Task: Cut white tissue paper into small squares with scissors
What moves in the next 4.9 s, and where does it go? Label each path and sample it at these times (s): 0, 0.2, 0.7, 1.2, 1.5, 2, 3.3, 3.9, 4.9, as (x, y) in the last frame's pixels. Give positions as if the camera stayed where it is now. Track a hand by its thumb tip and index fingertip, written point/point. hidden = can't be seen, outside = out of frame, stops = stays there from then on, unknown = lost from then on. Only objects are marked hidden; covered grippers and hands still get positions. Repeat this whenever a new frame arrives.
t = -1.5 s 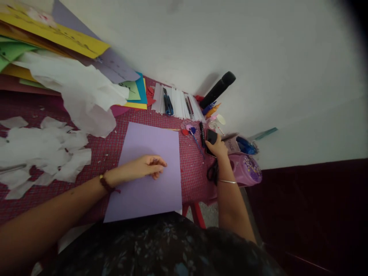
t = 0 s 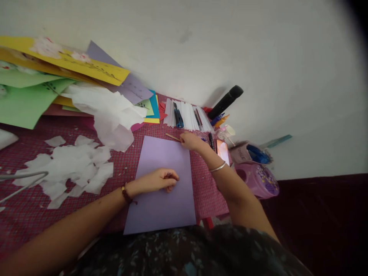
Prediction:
wooden stick: (174, 138) (175, 138) (181, 150) (184, 156) (184, 158) (188, 157) (193, 155) (195, 151) (186, 153)
purple paper sheet: (163, 184) (163, 184) (163, 184) (163, 184) (167, 181) (168, 187) (168, 163) stops
white tissue sheet: (115, 134) (115, 134) (115, 134) (115, 134) (115, 134) (115, 134) hidden (160, 168) (167, 176)
left hand: (178, 183)/(178, 182) (178, 184)/(177, 182) (179, 183)/(177, 182) (145, 169)/(140, 162) (146, 181)/(141, 172) (158, 200)/(153, 209) unknown
right hand: (183, 142)/(181, 142) (182, 142)/(179, 141) (175, 150)/(173, 149) (173, 162)/(172, 162) (174, 164)/(172, 164) (177, 162)/(174, 164) (186, 155)/(178, 161) (191, 152)/(189, 158) (178, 212)/(175, 186)

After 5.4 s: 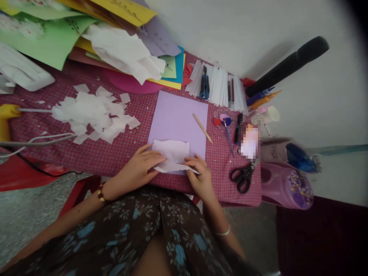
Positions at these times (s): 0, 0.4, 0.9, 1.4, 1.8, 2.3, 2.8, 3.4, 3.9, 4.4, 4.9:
white tissue sheet: (171, 155) (172, 153) (173, 153) (172, 154) (171, 152) (171, 149) (171, 150) (170, 147) (166, 147) (169, 148) (173, 138)
left hand: (159, 167)/(166, 162) (159, 157)/(157, 161) (161, 162)/(154, 166) (156, 151)/(148, 158) (156, 147)/(151, 152) (155, 145)/(150, 150) (155, 147)/(149, 152) (154, 145)/(150, 150) (150, 137)/(148, 132) (169, 143)/(169, 142) (179, 132)/(187, 112)
right hand: (187, 168)/(182, 166) (189, 163)/(185, 159) (190, 163)/(189, 154) (188, 158)/(189, 146) (188, 154)/(189, 144) (189, 148)/(190, 141) (188, 153)/(188, 146) (185, 146)/(185, 138) (183, 145)/(184, 137) (183, 145)/(184, 137) (192, 136)/(194, 119)

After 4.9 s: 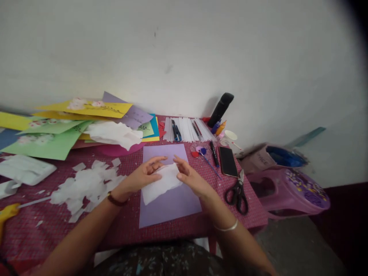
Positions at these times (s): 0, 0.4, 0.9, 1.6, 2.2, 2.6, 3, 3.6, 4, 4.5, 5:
white tissue sheet: (163, 182) (163, 185) (163, 193) (161, 189) (166, 172) (168, 174) (168, 178) (165, 175) (165, 174) (160, 179) (166, 177)
left hand: (163, 177)/(167, 159) (166, 183)/(168, 165) (169, 179)/(166, 181) (163, 176)/(162, 185) (155, 169)/(151, 164) (159, 173)/(161, 167) (161, 177)/(162, 175) (157, 170)/(148, 174) (156, 173)/(152, 172) (157, 170)/(154, 170) (155, 165)/(153, 162)
right hand: (174, 176)/(173, 162) (169, 168)/(173, 173) (169, 171)/(173, 178) (170, 172)/(174, 175) (180, 163)/(182, 166) (179, 163)/(182, 167) (177, 166)/(180, 169) (179, 164)/(181, 168) (178, 165)/(180, 168) (171, 174)/(168, 166) (170, 171)/(174, 178)

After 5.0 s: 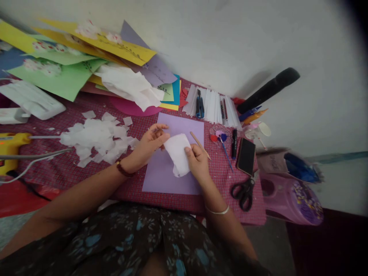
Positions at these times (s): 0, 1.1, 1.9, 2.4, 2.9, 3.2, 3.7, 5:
white tissue sheet: (179, 153) (182, 149) (166, 138) (167, 134) (164, 137) (164, 134) (164, 136) (167, 145)
black-handled scissors: (244, 192) (244, 192) (249, 189) (252, 190) (208, 200) (182, 186) (178, 177) (181, 177)
left hand: (171, 137)/(169, 132) (183, 157)/(182, 151) (170, 138)/(169, 131) (169, 136)/(168, 133) (168, 138)/(170, 130) (167, 138)/(168, 129) (169, 139)/(170, 128) (173, 147)/(175, 136)
right hand: (185, 148)/(187, 157) (189, 146)/(189, 155) (240, 188)/(238, 186) (245, 197)/(252, 191) (207, 233)/(202, 187) (187, 211)/(183, 178) (178, 193)/(179, 167) (181, 190)/(179, 168)

